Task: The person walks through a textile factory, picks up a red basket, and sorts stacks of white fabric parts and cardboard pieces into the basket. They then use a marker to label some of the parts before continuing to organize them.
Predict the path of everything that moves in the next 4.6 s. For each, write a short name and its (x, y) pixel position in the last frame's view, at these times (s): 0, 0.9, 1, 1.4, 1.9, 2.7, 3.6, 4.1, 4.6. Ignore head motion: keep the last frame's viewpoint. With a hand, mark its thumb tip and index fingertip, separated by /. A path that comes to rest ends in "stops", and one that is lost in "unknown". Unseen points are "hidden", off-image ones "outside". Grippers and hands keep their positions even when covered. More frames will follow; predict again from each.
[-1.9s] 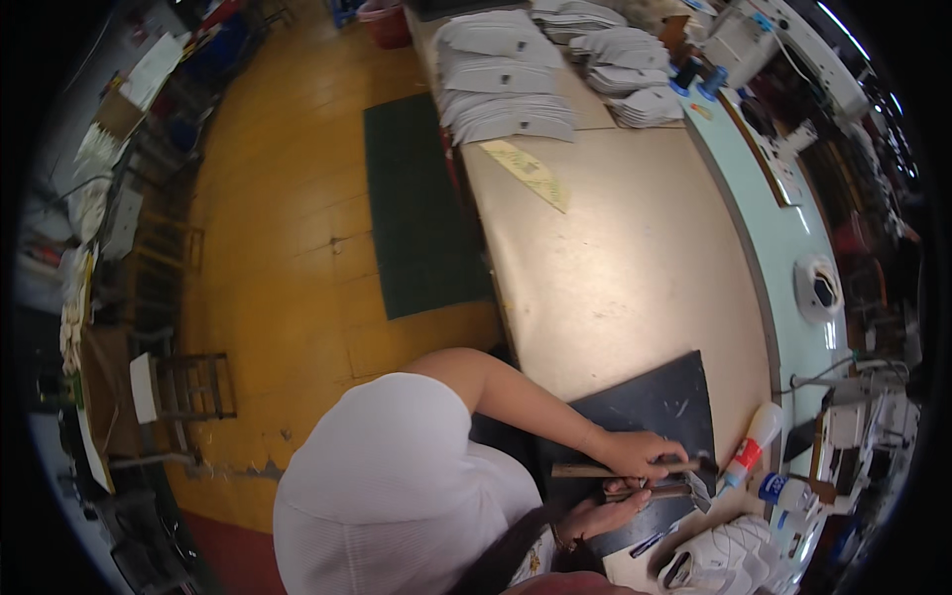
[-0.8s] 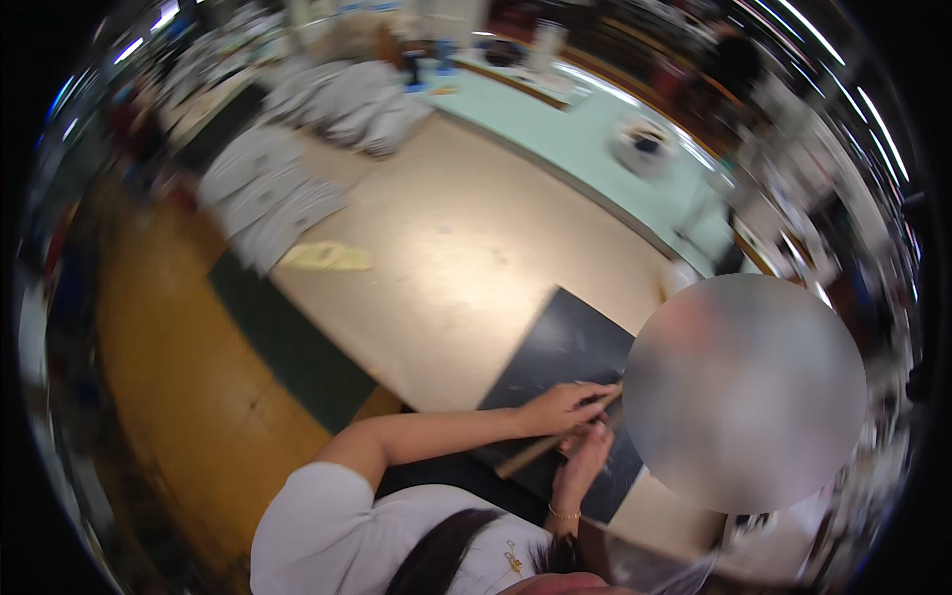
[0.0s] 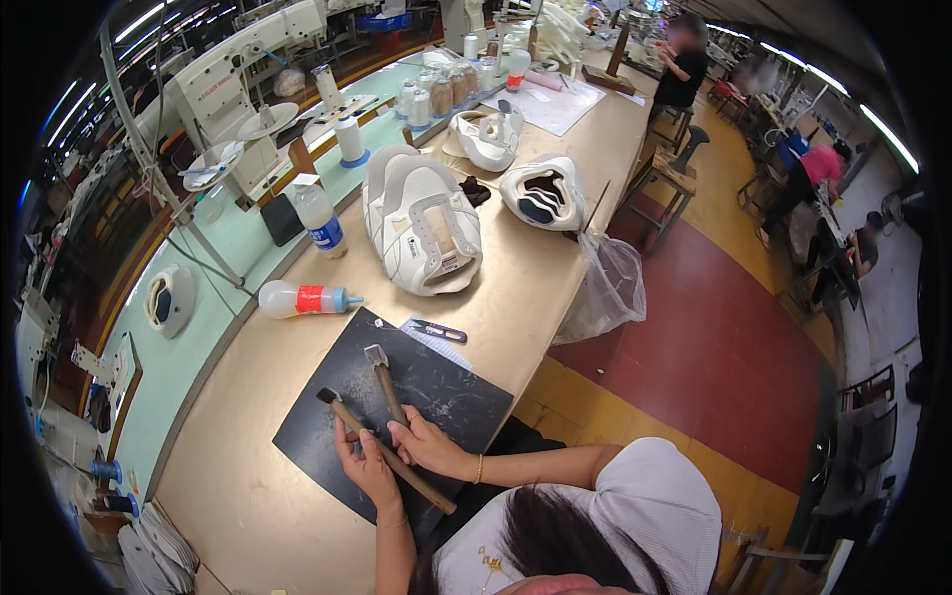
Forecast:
left hand: (365, 432)/(345, 416) (365, 432)/(341, 414) (348, 426)/(323, 404) (522, 363)/(517, 318) (502, 389)/(489, 342) (611, 339)/(603, 341) (771, 327)/(771, 328) (811, 360)/(809, 360) (843, 427)/(844, 426)
right hand: (392, 425)/(388, 417) (405, 446)/(402, 420) (436, 438)/(431, 418) (591, 356)/(592, 344) (663, 336)/(658, 329) (760, 388)/(763, 377) (702, 501)/(696, 505) (808, 463)/(805, 464) (792, 495)/(786, 496)

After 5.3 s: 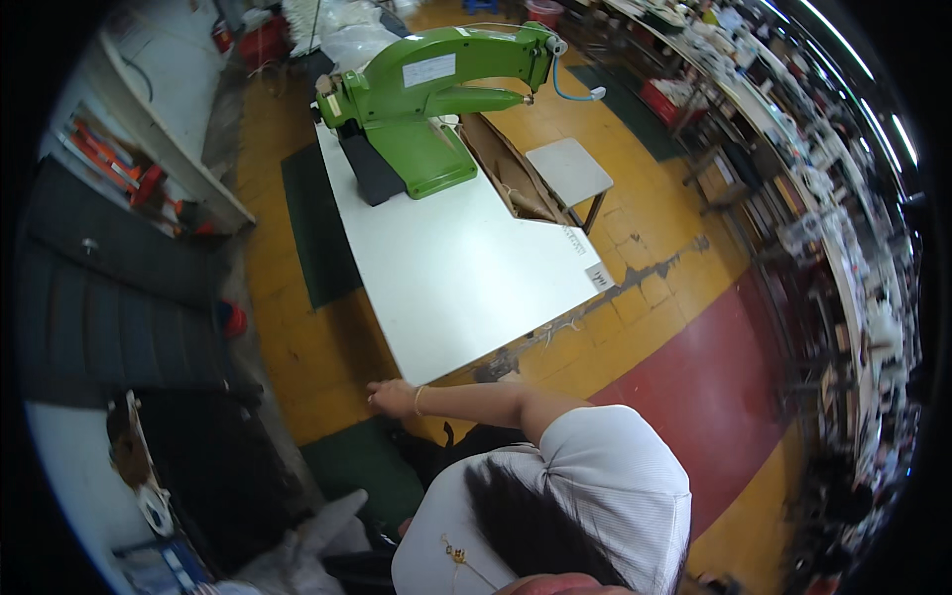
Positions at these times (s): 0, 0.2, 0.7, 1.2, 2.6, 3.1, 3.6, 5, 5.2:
left hand: (408, 513)/(410, 516) (328, 489)/(331, 495) (289, 388)/(292, 393) (254, 305)/(256, 310) (228, 144)/(229, 148) (219, 106)/(219, 109) (210, 110)/(211, 112) (205, 72)/(206, 75) (202, 77)/(202, 81)
right hand: (380, 409)/(377, 406) (384, 373)/(380, 363) (360, 347)/(363, 343) (280, 217)/(284, 215) outside (225, 45)/(231, 44) (218, 47)/(220, 47) (260, 57)/(263, 58) (258, 57)/(261, 58)

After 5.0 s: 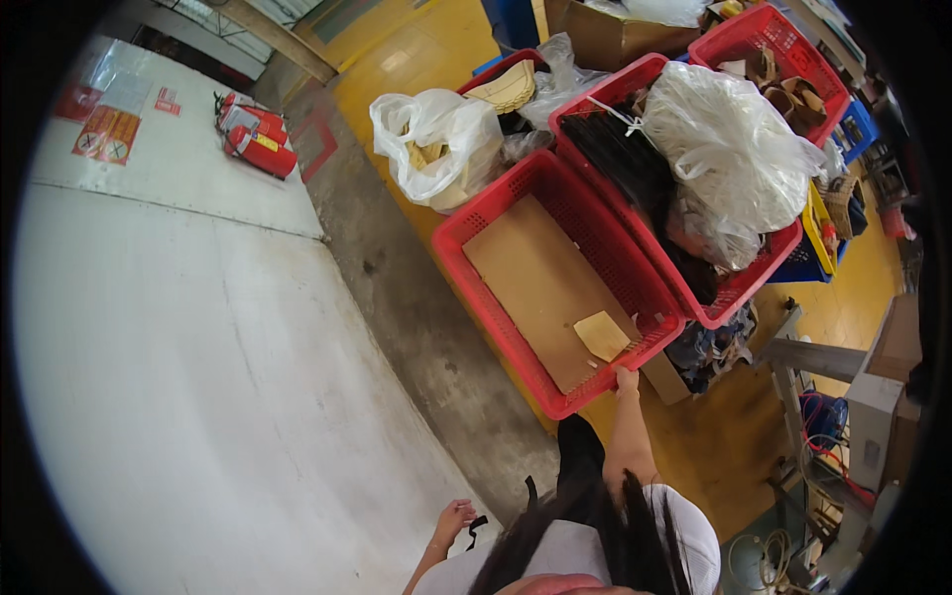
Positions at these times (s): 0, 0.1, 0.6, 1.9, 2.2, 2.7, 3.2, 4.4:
red plastic basket: (556, 283) (553, 281) (597, 394) outside outside outside outside outside
left hand: (466, 505)/(468, 500) (461, 510)/(461, 506) (428, 442)/(429, 440) outside outside outside/(806, 591) unknown
right hand: (613, 362)/(618, 360) (606, 366)/(613, 359) (642, 469)/(651, 461) outside outside outside outside outside

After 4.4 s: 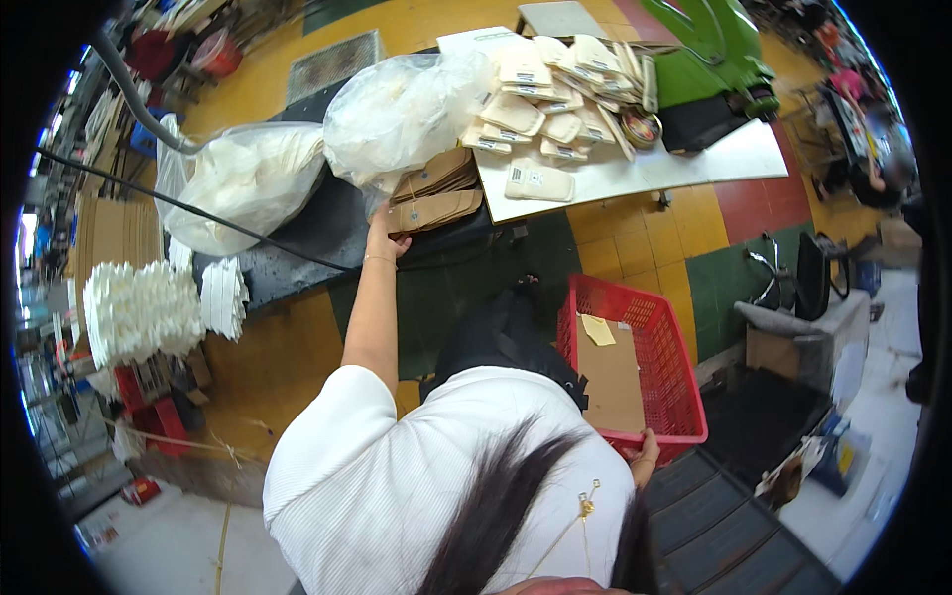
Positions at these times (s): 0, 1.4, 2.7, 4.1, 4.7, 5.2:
red plastic basket: (628, 369) (657, 334) (685, 324) (780, 210) (778, 152) (757, 93)
bundle of brown cardboard pieces: (434, 177) (428, 174) (428, 182) (839, 118) (853, 103) (806, 27)
bundle of brown cardboard pieces: (436, 211) (436, 211) (422, 243) (801, 143) (829, 144) (787, 61)
left hand: (385, 202)/(389, 216) (386, 189)/(372, 201) (374, 206)/(346, 215) (822, 139)/(822, 117) (833, 123)/(829, 106) (793, 45)/(785, 28)
right hand: (643, 427)/(638, 434) (682, 380)/(674, 387) (711, 355)/(713, 366) (805, 226)/(806, 234) (801, 162)/(801, 166) (787, 102)/(789, 107)

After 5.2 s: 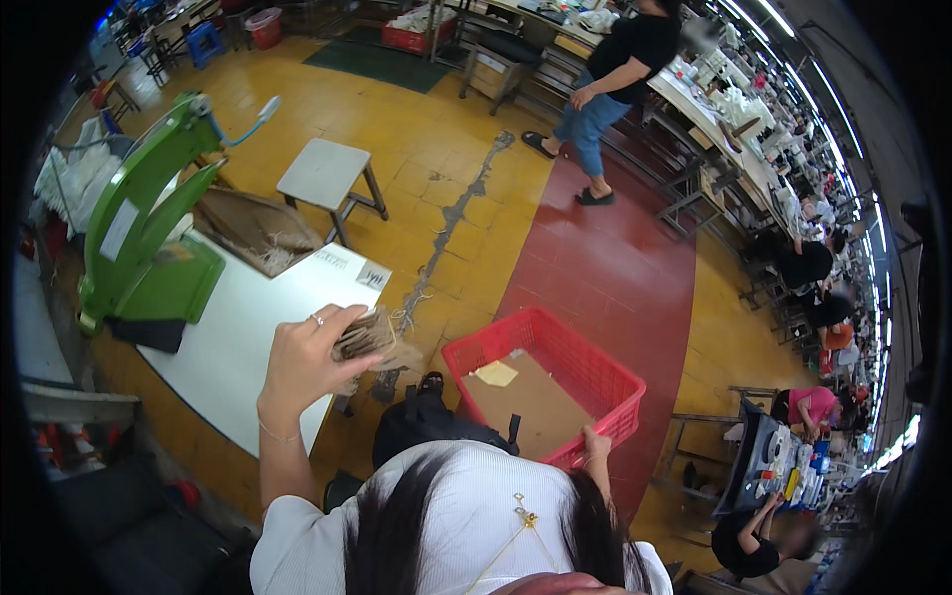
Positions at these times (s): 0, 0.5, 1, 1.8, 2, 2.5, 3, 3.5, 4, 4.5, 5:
red plastic basket: (541, 387) (570, 270) (550, 193) (529, 54) (515, 26) (496, 1) outside stops
bundle of brown cardboard pieces: (372, 338) (464, 184) (460, 119) (427, 7) outside outside outside outside outside outside outside
bundle of brown cardboard pieces: (354, 378) (447, 225) (454, 152) (414, 21) (406, 7) outside outside outside outside outside (453, 1)
left hand: (372, 359)/(360, 313) (461, 197)/(450, 161) (467, 116)/(447, 92) (427, 9)/outside outside outside outside outside outside outside outside
right hand: (583, 424)/(586, 432) (609, 296)/(615, 305) (603, 210)/(606, 214) (572, 72)/(573, 77) (549, 42)/(548, 47) (508, 8)/(507, 13) outside outside outside outside outside

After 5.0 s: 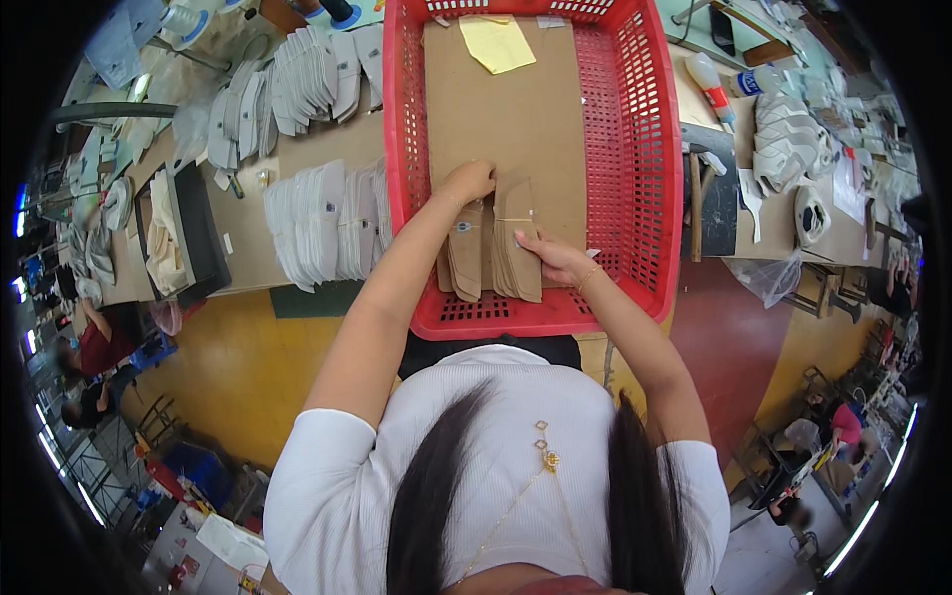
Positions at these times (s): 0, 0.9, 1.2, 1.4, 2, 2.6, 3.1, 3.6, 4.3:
bundle of brown cardboard pieces: (466, 245) (455, 226) stops
bundle of white fabric parts: (289, 229) (289, 229) (296, 227) (300, 223) (281, 209) (448, 50) (439, 62) (436, 58) (397, 49)
bundle of white fabric parts: (326, 222) (326, 222) (332, 216) (334, 214) (334, 185) (521, 47) (474, 57) (467, 47) (424, 41)
left hand: (493, 184)/(492, 176) (272, 229)/(271, 229) (316, 219)/(302, 207) (316, 222)/(304, 209) (270, 202)/(296, 176) (451, 29)/(451, 34) (442, 47)/(414, 39) (446, 68)/(430, 50) (437, 75)/(440, 67)
right hand: (516, 230)/(512, 225) (444, 200)/(465, 172) (315, 226)/(367, 187) (313, 231)/(366, 187) (324, 214)/(347, 167) (546, 75)/(521, 44) (497, 69)/(474, 48) (465, 57)/(490, 39) (468, 27)/(484, 12)

